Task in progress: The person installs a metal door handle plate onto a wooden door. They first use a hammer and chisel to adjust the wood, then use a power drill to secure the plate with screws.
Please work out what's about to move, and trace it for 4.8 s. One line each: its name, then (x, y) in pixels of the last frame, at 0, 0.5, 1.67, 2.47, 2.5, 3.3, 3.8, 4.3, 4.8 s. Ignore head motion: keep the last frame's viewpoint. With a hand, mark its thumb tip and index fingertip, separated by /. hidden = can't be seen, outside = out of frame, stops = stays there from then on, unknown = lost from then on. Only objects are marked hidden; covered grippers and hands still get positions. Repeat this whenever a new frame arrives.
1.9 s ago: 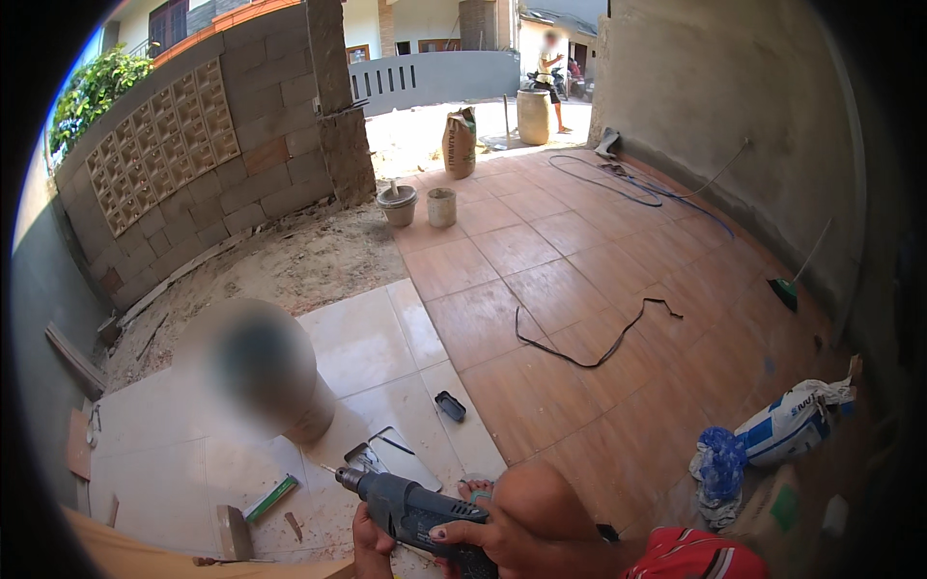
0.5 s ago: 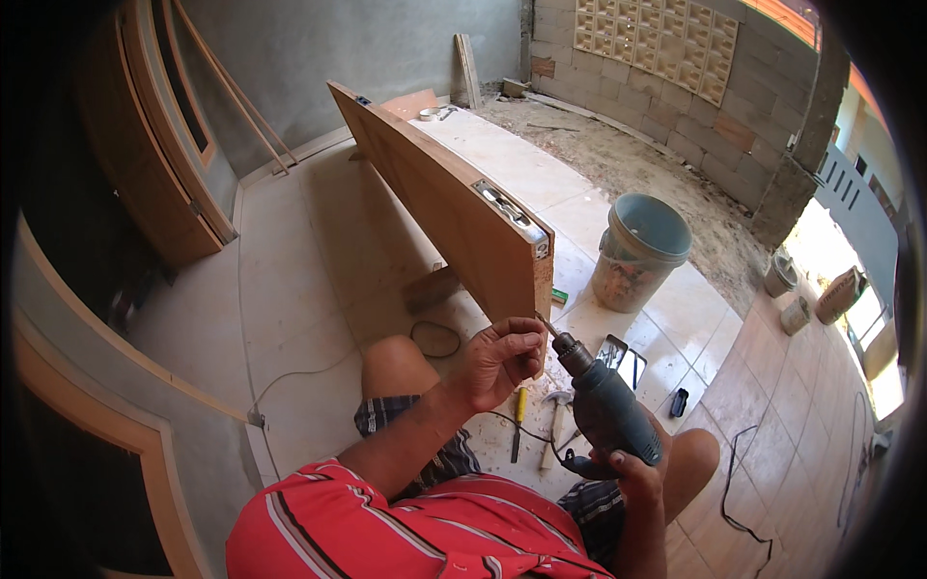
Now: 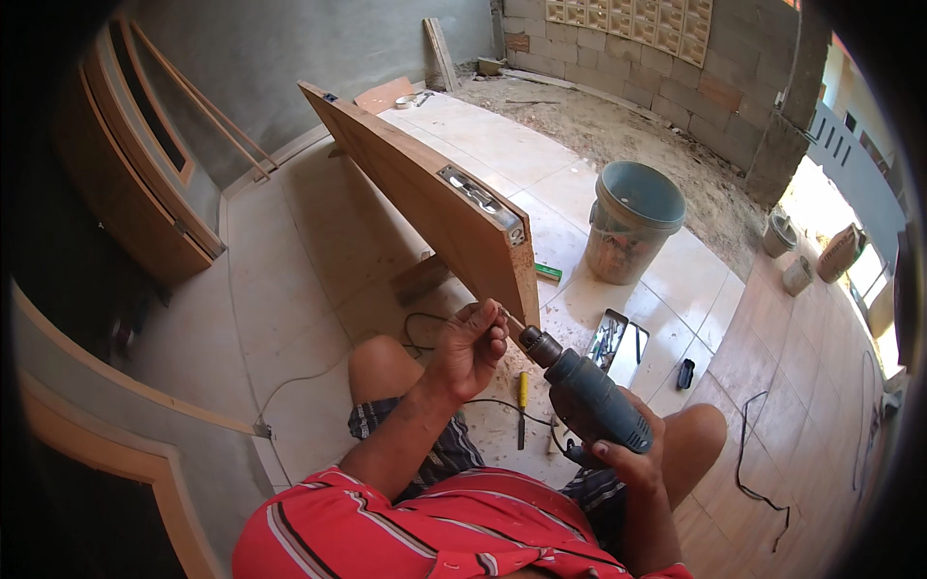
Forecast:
dark blue corded power drill: (594, 402) (594, 411) (613, 405) (630, 400) (629, 398) (711, 385) (731, 403) (742, 419) (736, 420)
left hand: (482, 304)/(492, 309) (486, 306)/(493, 309) (523, 287)/(536, 287) (515, 290)/(533, 279) (510, 292)/(528, 281) (498, 347)/(501, 340) (588, 373)/(585, 375) (593, 359)/(589, 357) (594, 347)/(589, 345)
right hand: (598, 449)/(603, 393) (598, 457)/(607, 395) (610, 451)/(624, 395) (637, 453)/(642, 381) (636, 453)/(642, 381) (729, 427)/(683, 398) (749, 449)/(701, 418) (752, 430)/(701, 432) (741, 426)/(692, 432)

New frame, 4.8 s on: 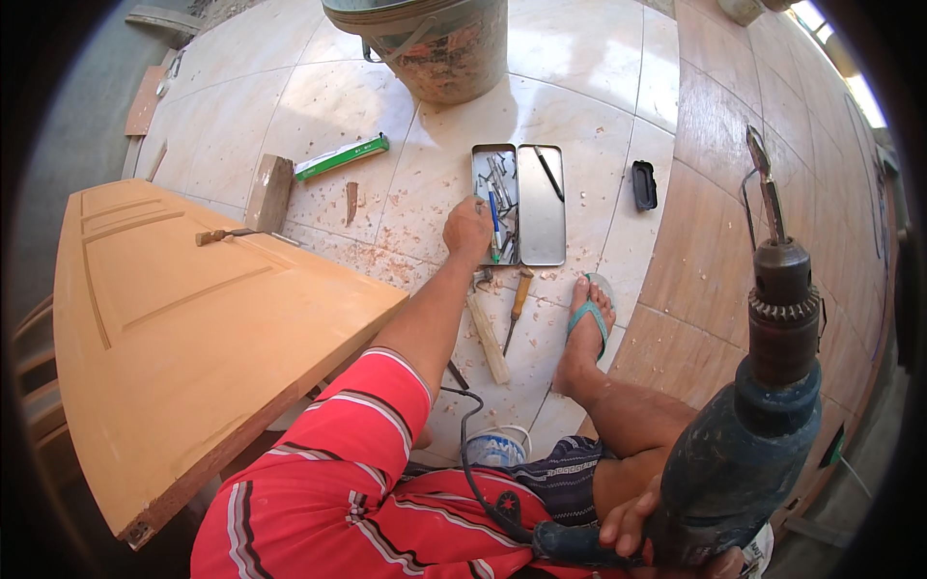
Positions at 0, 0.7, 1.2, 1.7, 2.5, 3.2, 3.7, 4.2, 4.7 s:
dark blue corded power drill: (739, 463) (737, 454) (730, 437) (704, 425) (690, 414) (653, 419) (582, 519) outside outside
small dark screw: hidden hidden hidden hidden hidden (525, 156) (321, 316) (156, 543) hidden
left hand: (486, 208)/(480, 205) (487, 183)/(483, 174) (505, 175)/(505, 170) (506, 182)/(506, 182) (505, 158)/(495, 160) (519, 138)/(524, 145) (252, 311)/(320, 317) (137, 531)/(156, 538) outside
right hand: (734, 511)/(655, 469) (725, 499)/(651, 462) (716, 490)/(648, 456) (697, 480)/(636, 442) (686, 455)/(630, 423) (659, 496)/(617, 444) outside/(579, 494) outside outside

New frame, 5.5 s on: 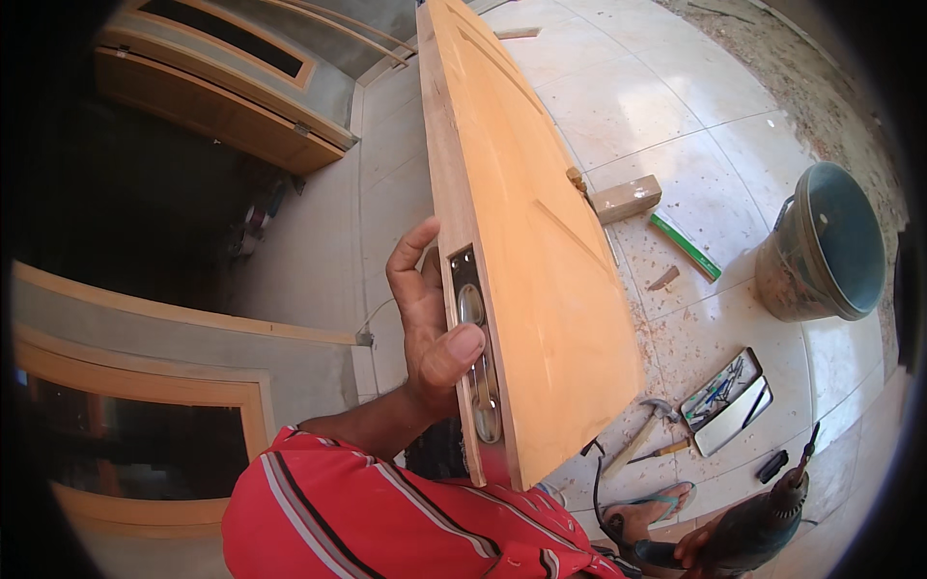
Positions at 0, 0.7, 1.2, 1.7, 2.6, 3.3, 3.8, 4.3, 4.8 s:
dark blue corded power drill: (753, 531) outside outside outside (244, 418) (188, 274) (224, 309) (245, 302) (202, 274)
small dark screw: (814, 431) (623, 269) (425, 333) hidden hidden hidden hidden hidden hidden
left hand: (476, 329)/(434, 222) (435, 354)/(458, 322) (388, 318)/(491, 333) (517, 345)/(570, 349) (516, 337)/(564, 355) (556, 409)/(542, 389) (556, 408)/(544, 386) (558, 401)/(552, 371) (576, 402)/(561, 384)

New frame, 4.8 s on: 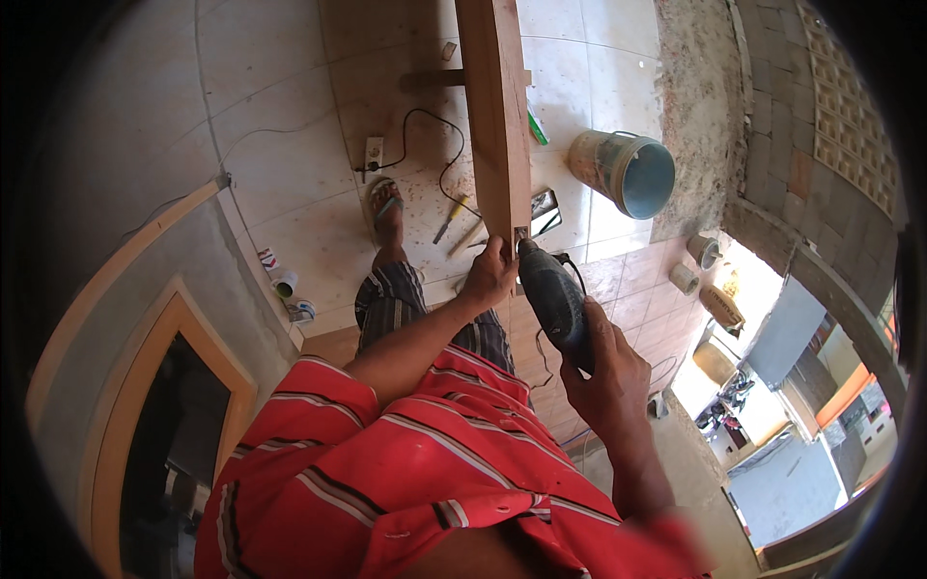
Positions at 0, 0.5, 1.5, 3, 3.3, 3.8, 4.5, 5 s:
dark blue corded power drill: (556, 301) (558, 299) (559, 285) (559, 297) (560, 301) (591, 346) (588, 365) (585, 372)
left hand: (520, 258)/(507, 246) (520, 256)/(507, 243) (523, 260)/(508, 247) (508, 231)/(517, 239) (512, 232)/(521, 238) (516, 266)/(517, 277) (520, 280)/(520, 290) (519, 289)/(518, 295)
right hand: (574, 361)/(591, 296) (581, 354)/(596, 292) (552, 321)/(581, 271) (557, 337)/(586, 291) (555, 341)/(586, 296) (597, 373)/(599, 361) (598, 387)/(590, 372) (602, 392)/(589, 382)

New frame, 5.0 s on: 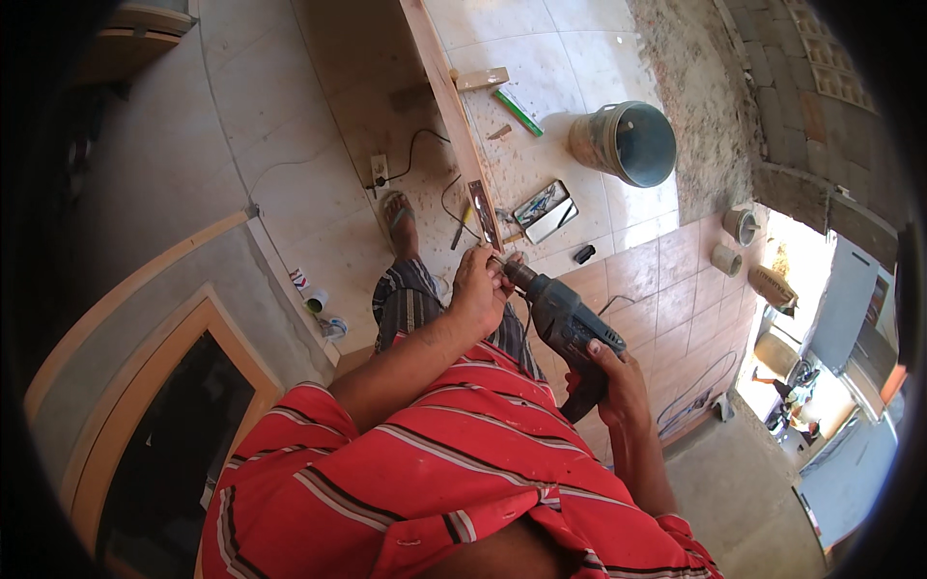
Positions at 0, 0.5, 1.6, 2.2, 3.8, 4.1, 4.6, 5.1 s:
dark blue corded power drill: (574, 326) (571, 319) (512, 243) (502, 222) (508, 212) (502, 228) (503, 232) (500, 220)
left hand: (489, 245)/(489, 252) (495, 227)/(498, 233) (486, 199)/(502, 199) (494, 216)/(472, 210) (490, 201)/(478, 200) stops
right hand: (593, 344)/(584, 340) (571, 354)/(574, 333) (504, 288)/(534, 230) (499, 261)/(525, 195) (530, 272)/(536, 184) (531, 285)/(529, 202) (506, 275)/(529, 221) (504, 262)/(525, 207)

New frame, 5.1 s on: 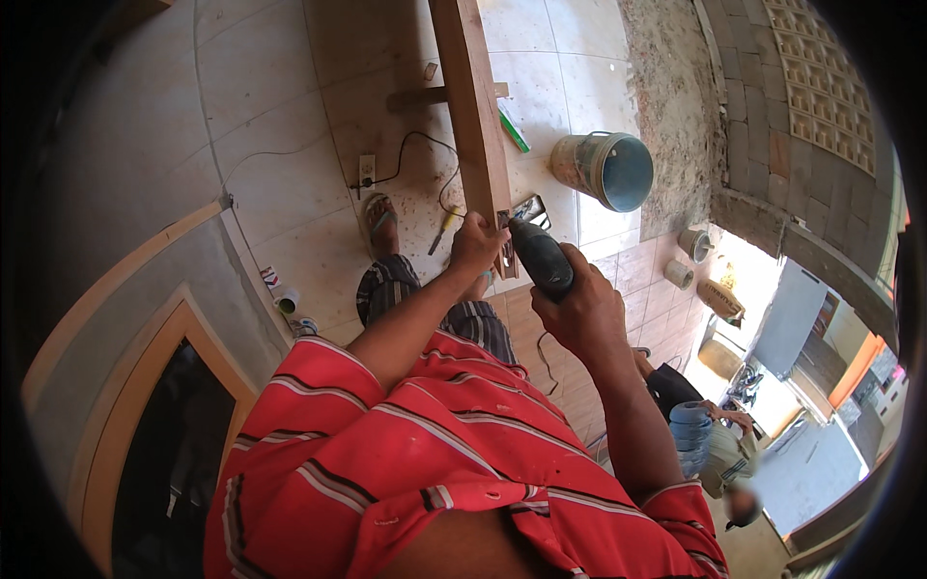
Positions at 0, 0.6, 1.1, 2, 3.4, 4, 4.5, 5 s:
dark blue corded power drill: (542, 258) (540, 273) (602, 329) (673, 356) (683, 367) (659, 366) (641, 372) (622, 365)
left hand: (504, 230)/(487, 227) (503, 204)/(516, 220) (482, 253)/(489, 268) (547, 231)/(548, 251) (506, 236)/(514, 227) (502, 248)/(510, 235) (520, 241)/(522, 239) (538, 259)/(531, 269)
right hand: (544, 295)/(563, 249) (543, 312)/(564, 261) (601, 367)/(614, 330) (678, 396)/(662, 360) (683, 403)/(675, 368) (662, 390)/(655, 368) (641, 405)/(648, 365) (621, 400)/(632, 359)

